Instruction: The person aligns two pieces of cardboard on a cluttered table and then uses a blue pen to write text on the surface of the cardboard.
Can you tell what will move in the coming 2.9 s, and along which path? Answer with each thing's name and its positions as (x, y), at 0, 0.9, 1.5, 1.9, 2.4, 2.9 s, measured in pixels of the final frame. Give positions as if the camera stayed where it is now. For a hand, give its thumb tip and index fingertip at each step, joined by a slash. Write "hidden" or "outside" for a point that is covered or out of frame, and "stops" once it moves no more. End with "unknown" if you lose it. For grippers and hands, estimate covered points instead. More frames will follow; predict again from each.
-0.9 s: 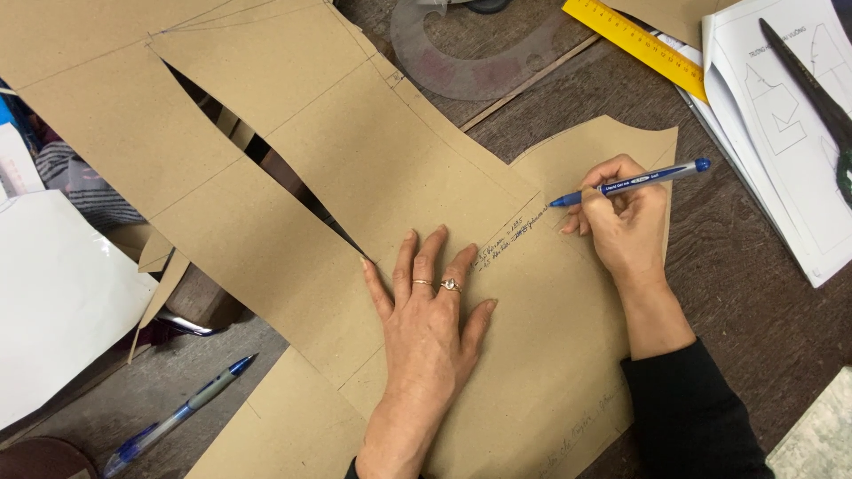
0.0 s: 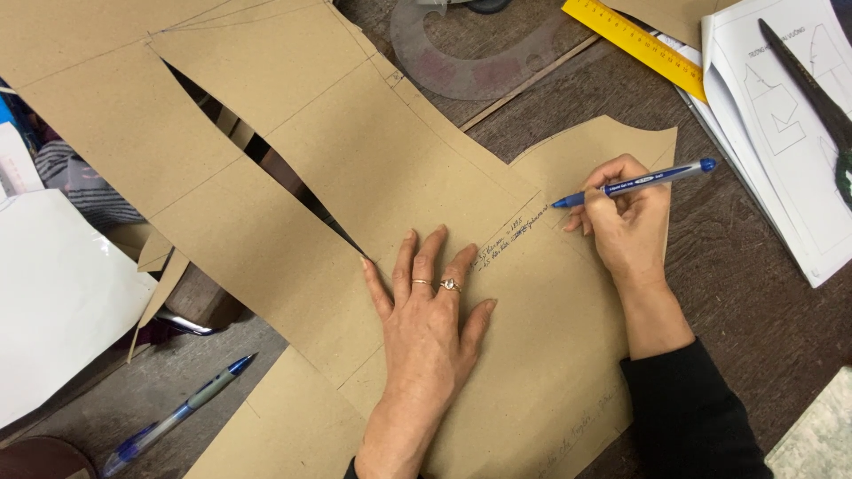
blue ballpoint pen: (634, 184) (634, 181) (637, 180) (645, 179) (656, 177) (647, 187)
left hand: (487, 305)/(472, 251) (486, 306)/(471, 250) (487, 306)/(471, 250) (488, 306)/(472, 251) (480, 290)/(463, 251) (459, 284)/(454, 255)
right hand: (592, 196)/(586, 193) (592, 190)/(588, 187) (594, 192)/(590, 189) (599, 184)/(597, 182) (613, 160)/(612, 165) (608, 168)/(601, 159)

